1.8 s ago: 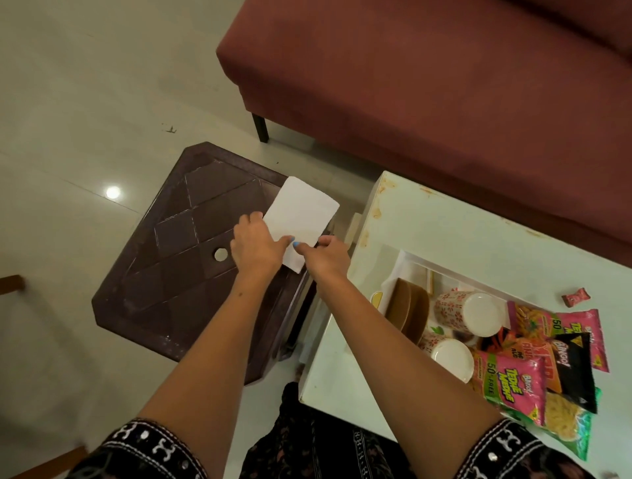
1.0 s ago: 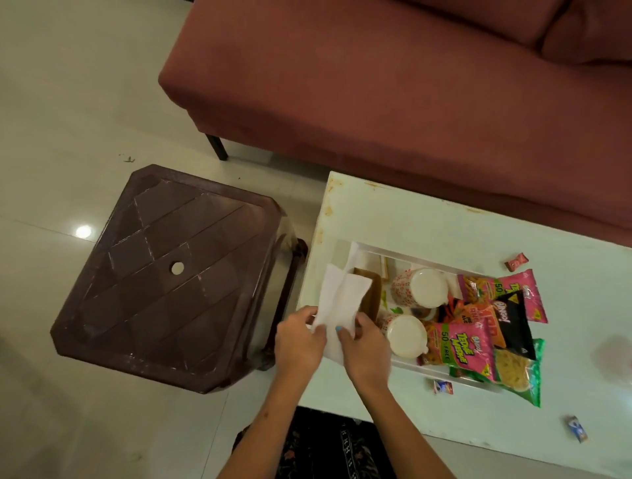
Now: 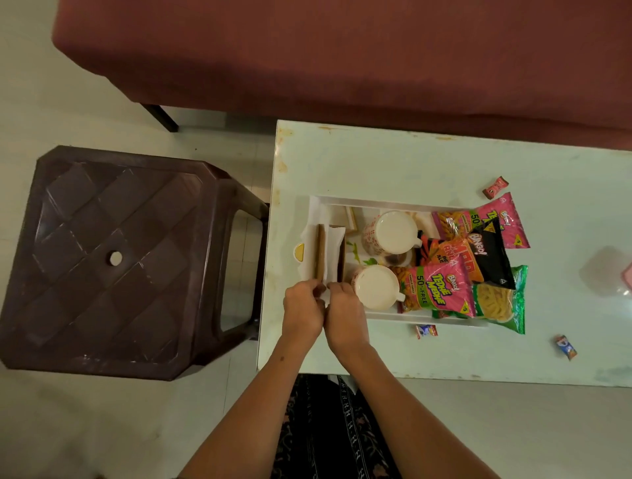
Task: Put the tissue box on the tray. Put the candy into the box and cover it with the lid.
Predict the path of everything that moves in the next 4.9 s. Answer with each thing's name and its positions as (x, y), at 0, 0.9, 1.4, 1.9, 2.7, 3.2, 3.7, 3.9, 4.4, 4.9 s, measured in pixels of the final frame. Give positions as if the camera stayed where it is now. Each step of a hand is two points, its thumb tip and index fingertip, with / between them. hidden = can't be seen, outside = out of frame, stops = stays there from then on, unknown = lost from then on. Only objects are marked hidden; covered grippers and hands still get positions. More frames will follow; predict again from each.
white folded tissue: (334, 257) (320, 265) (322, 267) (386, 274) (440, 274) (446, 274) stops
white tray with mugs and snacks: (400, 264) (390, 264) (388, 264) (452, 272) (506, 272) (518, 277) stops
pink lid: (628, 277) (628, 277) (628, 277) (628, 277) (628, 277) (628, 277) outside outside outside outside
clear plastic box: (605, 272) (605, 272) (605, 272) (605, 272) hidden hidden outside outside outside outside
left hand: (317, 298)/(323, 289) (300, 255)/(290, 252) (305, 261)/(296, 251) (366, 268)/(357, 256) (421, 269)/(418, 260) (415, 271)/(402, 259) (506, 363)/(517, 353) (562, 399)/(577, 391) outside outside
right hand: (332, 303)/(327, 285) (512, 263)/(502, 262) (497, 268)/(483, 261) (563, 279)/(545, 271) (595, 276)/(587, 269) outside/(630, 260) outside outside outside outside

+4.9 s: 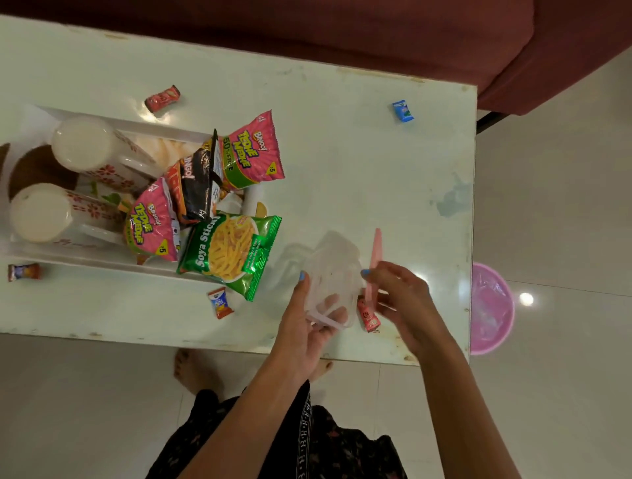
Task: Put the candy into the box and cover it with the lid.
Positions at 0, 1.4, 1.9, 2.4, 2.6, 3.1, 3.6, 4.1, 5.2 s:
pink lid: (374, 267) (402, 246) stops
clear plastic box: (333, 281) (326, 254) stops
red wrapped candy: (162, 99) (162, 99) (162, 99) (162, 99) (162, 99) (162, 99) (162, 99) (162, 99) (177, 99)
red wrapped candy: (367, 314) (301, 334) (340, 259) (329, 261) stops
blue and orange wrapped candy: (24, 272) (24, 272) (24, 272) (24, 272) (26, 270) (134, 320) (221, 280) (317, 234) hidden
blue and orange wrapped candy: (220, 302) (261, 318) (335, 259) (336, 243) stops
left hand: (309, 275)/(324, 279) (257, 321)/(259, 317) (320, 273)/(315, 263) (98, 327)/(86, 315) (41, 303)/outside (136, 329)/(134, 327) (322, 263)/(327, 271) (313, 234)/(320, 232) (170, 103)/(164, 97)
right hand: (359, 277)/(370, 268) (299, 337)/(298, 335) (341, 266)/(349, 261) (333, 288)/(333, 279) (345, 283)/(344, 273) (353, 260)/(351, 255) (389, 212)/(385, 207) (360, 141)/(393, 108) (315, 188)/(311, 171)

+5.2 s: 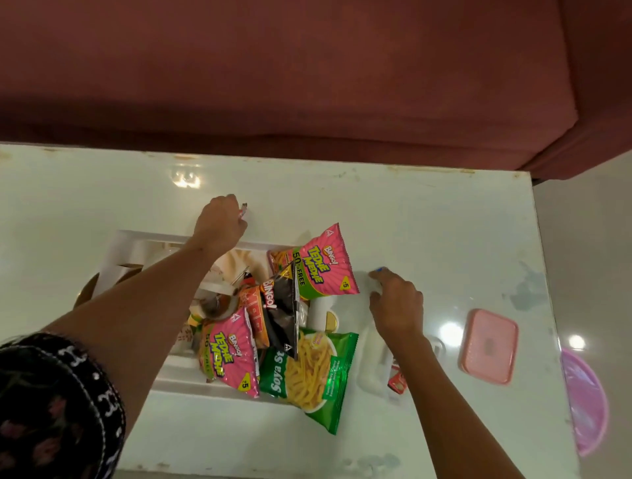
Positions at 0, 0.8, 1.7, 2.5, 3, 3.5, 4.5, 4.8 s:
pink lid: (489, 346) (489, 346) (483, 364) (463, 451) (402, 436) stops
clear plastic box: (393, 363) (393, 363) (403, 368) (387, 425) (391, 434) stops
red wrapped candy: (242, 209) (404, 379) (397, 368) (378, 415) hidden hidden hidden hidden
red wrapped candy: (397, 381) (397, 381) (408, 385) (387, 437) hidden hidden hidden hidden
blue wrapped candy: hidden (455, 393) (419, 366) (394, 409) hidden hidden hidden hidden
left hand: (238, 217)/(231, 211) (418, 382)/(404, 365) (390, 388)/(388, 371) (362, 442)/(362, 420) (357, 443)/(368, 432) (381, 470)/(371, 395) (373, 458)/(373, 375) (375, 465)/(374, 377)
right hand: (382, 290)/(374, 270) (444, 396)/(445, 368) (453, 374)/(490, 365) (433, 461)/(475, 431) (366, 449)/(414, 419) (386, 469)/(424, 401) outside/(416, 391) outside/(416, 389)

